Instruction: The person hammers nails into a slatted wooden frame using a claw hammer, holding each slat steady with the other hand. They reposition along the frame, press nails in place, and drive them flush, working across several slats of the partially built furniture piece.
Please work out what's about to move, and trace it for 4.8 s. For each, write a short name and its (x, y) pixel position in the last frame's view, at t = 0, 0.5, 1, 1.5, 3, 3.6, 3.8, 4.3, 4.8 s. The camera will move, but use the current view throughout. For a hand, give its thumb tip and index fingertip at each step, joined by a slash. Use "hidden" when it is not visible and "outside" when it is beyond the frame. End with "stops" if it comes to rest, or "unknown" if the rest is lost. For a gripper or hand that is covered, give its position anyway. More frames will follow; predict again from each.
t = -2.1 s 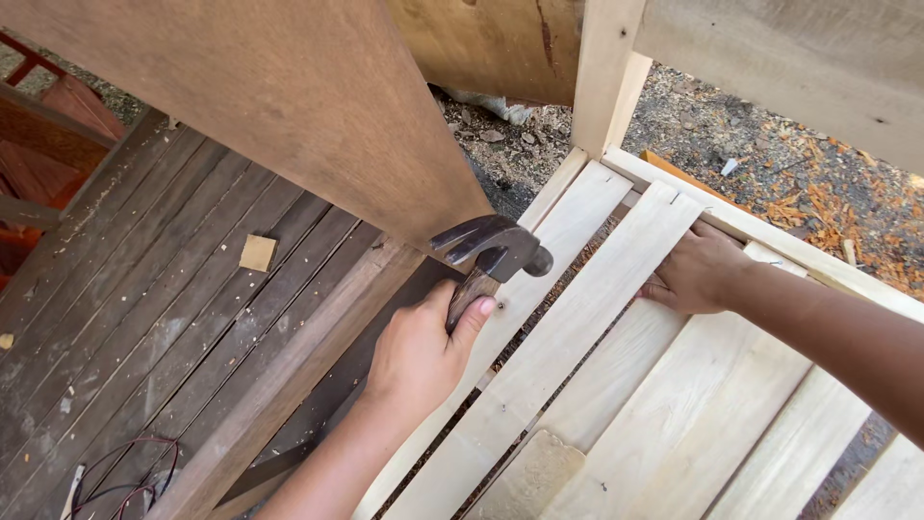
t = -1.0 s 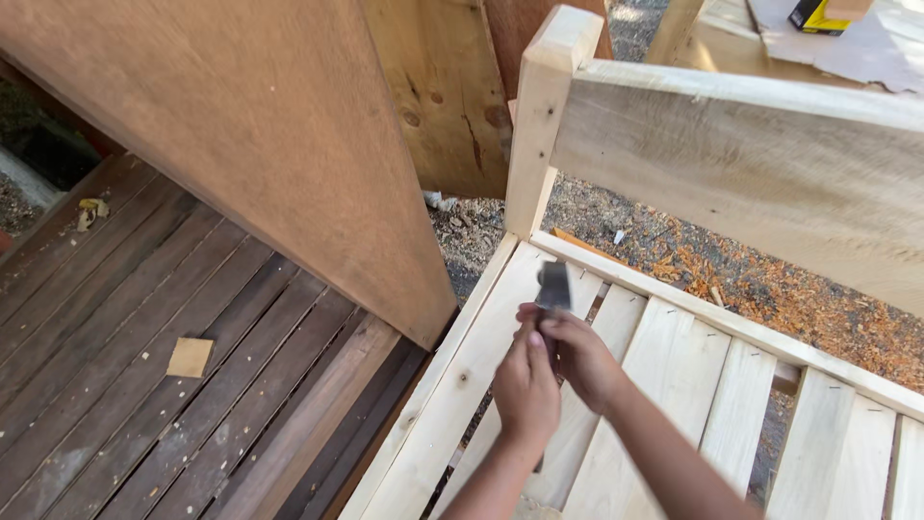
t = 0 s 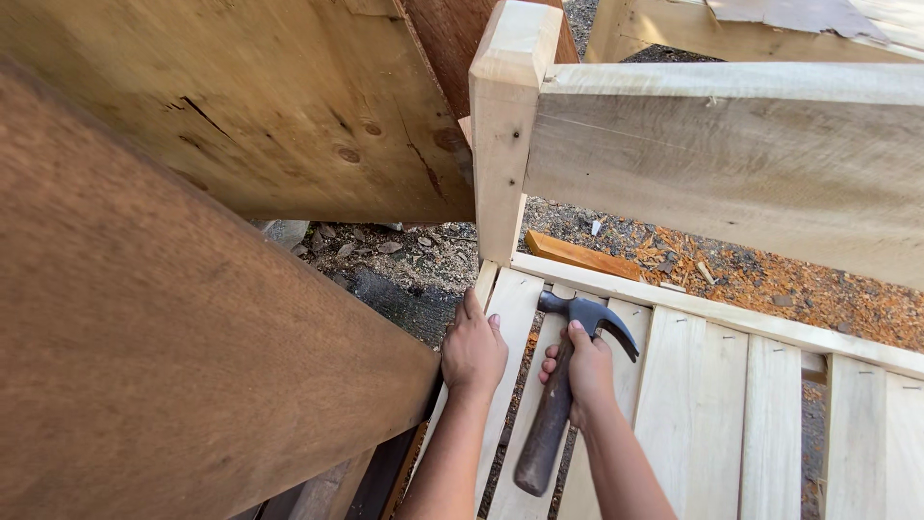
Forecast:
claw hammer with wooden handle: (564, 368) (573, 372) (590, 369) (555, 365) (581, 370) (561, 348) (565, 346) (553, 322) (541, 329)
right hand: (576, 321)/(566, 336) (586, 323)/(573, 336) (604, 318)/(587, 330) (581, 321)/(569, 337) (581, 321)/(570, 338) (542, 288)/(552, 305) (550, 302)/(562, 315) (525, 287)/(540, 301) (521, 285)/(537, 299)

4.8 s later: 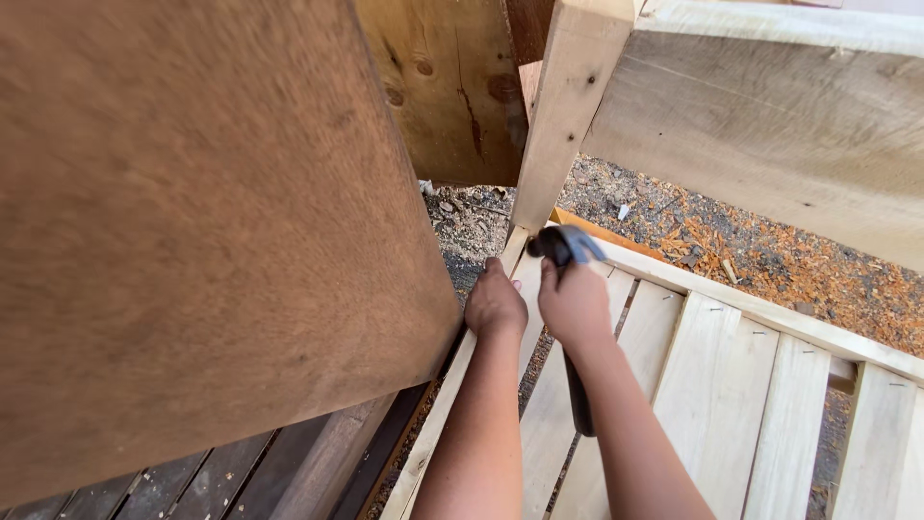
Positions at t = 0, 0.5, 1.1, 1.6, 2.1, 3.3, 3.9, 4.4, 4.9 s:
claw hammer with wooden handle: (569, 306) (573, 351) (628, 378) (639, 386) (632, 461) stops
small steel nail: hidden hidden hidden hidden hidden hidden (591, 280) (802, 422) outside
left hand: (511, 283)/(497, 272) (508, 286)/(496, 275) (512, 284)/(490, 262) (559, 324)/(538, 280) (532, 337)/(525, 300) (530, 338)/(526, 303) (531, 337)/(528, 302) (531, 344)/(528, 306) (745, 418)/(757, 375)
right hand: (549, 260)/(564, 277) (586, 295)/(574, 314) (618, 345)/(626, 338) (626, 405)/(647, 349) (632, 329)/(630, 318) (566, 253)/(556, 245) (593, 280)/(592, 274) (806, 413)/(825, 415) outside

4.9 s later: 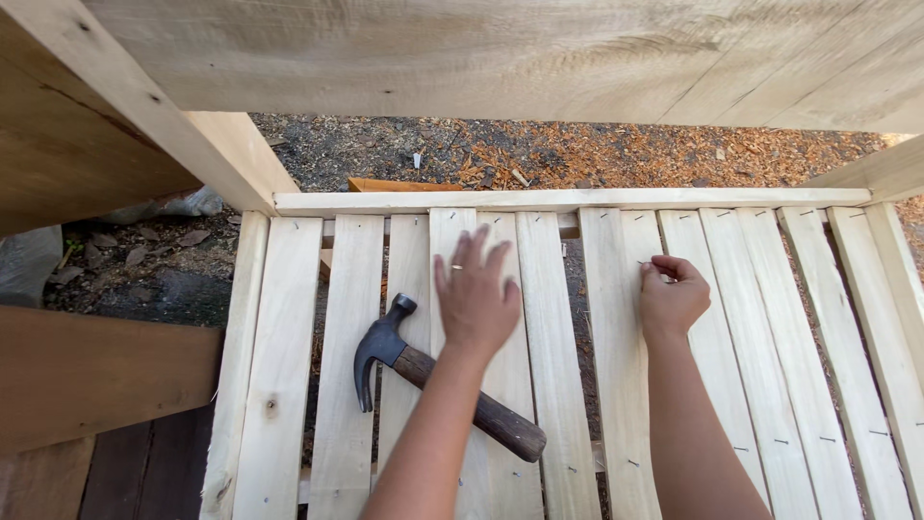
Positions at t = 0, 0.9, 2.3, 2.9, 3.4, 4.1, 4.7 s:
claw hammer with wooden handle: (433, 378) (422, 346) (424, 291) (411, 250) (367, 250) (422, 230) (353, 221)
pale wooden slat: (344, 368) (344, 368) (352, 326) (331, 309) (330, 292) (340, 270) (337, 269)
left hand: (508, 280)/(505, 242) (297, 306)/(256, 266) (397, 278)/(341, 259) (390, 275)/(339, 262) (394, 272)/(345, 260) (403, 269)/(352, 253) (402, 268)/(349, 251)
right hand: (647, 253)/(653, 251) (424, 367)/(441, 336) (412, 294)/(422, 292) (390, 281)/(393, 272) (382, 269)/(376, 253) (394, 259)/(385, 250) (395, 269)/(386, 262)

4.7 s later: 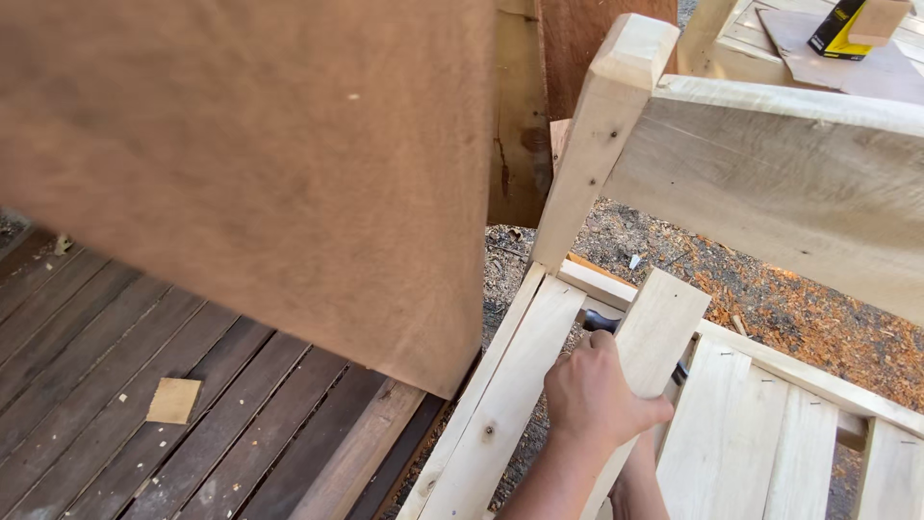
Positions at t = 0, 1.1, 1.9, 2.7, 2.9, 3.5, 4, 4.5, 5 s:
claw hammer with wooden handle: (603, 324) (662, 408) (601, 387) (609, 395) (612, 388) (621, 392) (607, 379) (632, 383) (628, 383)
pale wooden slat: (632, 390) (578, 418) (567, 430) stops
left hand: (659, 404)/(604, 355) (582, 370)/(567, 354) (571, 347)/(517, 306) stops
right hand: (615, 384)/(604, 369) (644, 399)/(646, 415) (593, 370)/(592, 387) (602, 383)/(602, 400) (598, 374)/(600, 388) (601, 375)/(603, 388) (596, 371)/(598, 385) (607, 372)/(610, 384) (617, 372)/(619, 387)

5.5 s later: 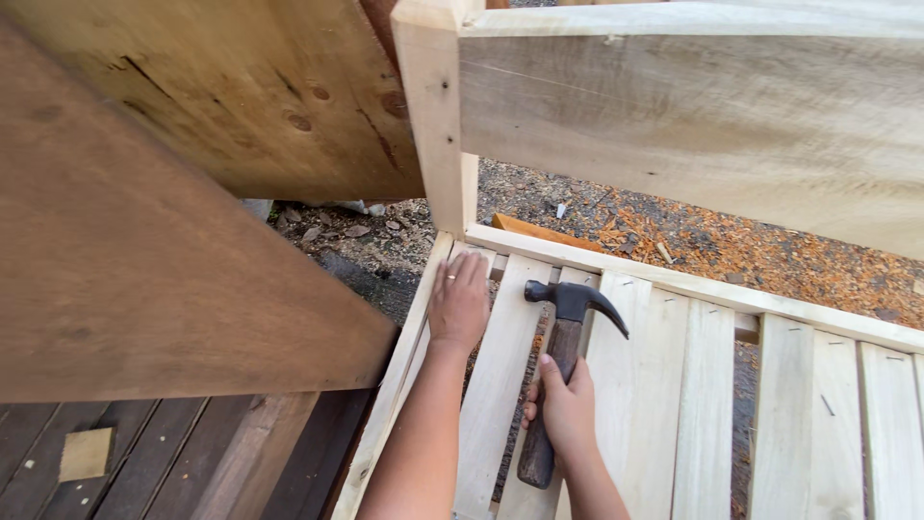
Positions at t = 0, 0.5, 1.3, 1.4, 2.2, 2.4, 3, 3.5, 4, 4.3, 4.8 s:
claw hammer with wooden handle: (560, 361) (566, 376) (695, 418) (689, 418) (545, 336) (494, 329) (524, 330) (545, 336) (518, 323) (549, 323) (555, 323)
left hand: (489, 277)/(486, 250) (472, 248)/(471, 246) (611, 265)/(623, 257) (594, 262)/(603, 248) (483, 325)/(419, 262) (482, 324)/(418, 256) (486, 320)/(420, 256) (489, 316)/(422, 260) (488, 316)/(422, 256) stops
right hand: (542, 355)/(547, 368) (549, 367)/(552, 379) (677, 407)/(674, 422) (668, 405)/(667, 421) (535, 328)/(535, 336) (483, 320)/(485, 332) (506, 327)/(515, 336) (524, 332)/(532, 342) (509, 321)/(520, 328) (536, 314)/(541, 328) (541, 317)/(547, 330)

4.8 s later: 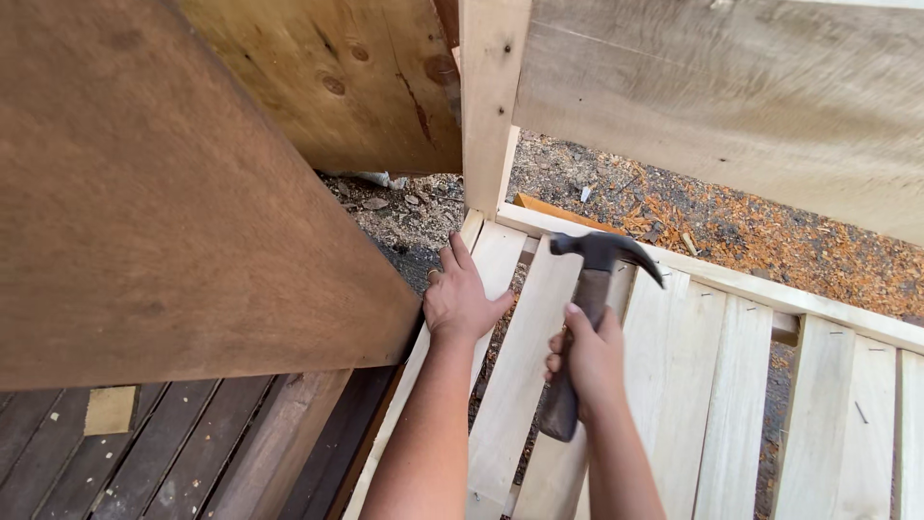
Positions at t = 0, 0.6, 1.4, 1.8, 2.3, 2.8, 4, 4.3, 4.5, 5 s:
claw hammer with wooden handle: (585, 315) (675, 386) (619, 282) (625, 294) (561, 252) (573, 365) (698, 388) (687, 382) (668, 381) (575, 324)
pale wooden slat: (520, 373) (518, 379) (563, 339) (567, 327) (570, 316) (563, 323) (525, 366) stops
left hand: (512, 298)/(447, 232) (558, 329)/(513, 286) (591, 327)/(540, 291) (596, 329)/(548, 292) (603, 326)/(551, 290) (595, 322)/(542, 291) (634, 265)/(641, 255) (637, 253)/(642, 251) (633, 255)/(638, 250) (498, 234)/(493, 233)
right hand: (570, 308)/(576, 321) (657, 376)/(660, 390) (558, 329)/(551, 319) (561, 314)/(560, 291) (576, 304)/(564, 289) (565, 304)/(554, 301) (686, 376)/(679, 387) (674, 373)/(668, 385) (656, 372)/(651, 387) (557, 322)/(564, 331)

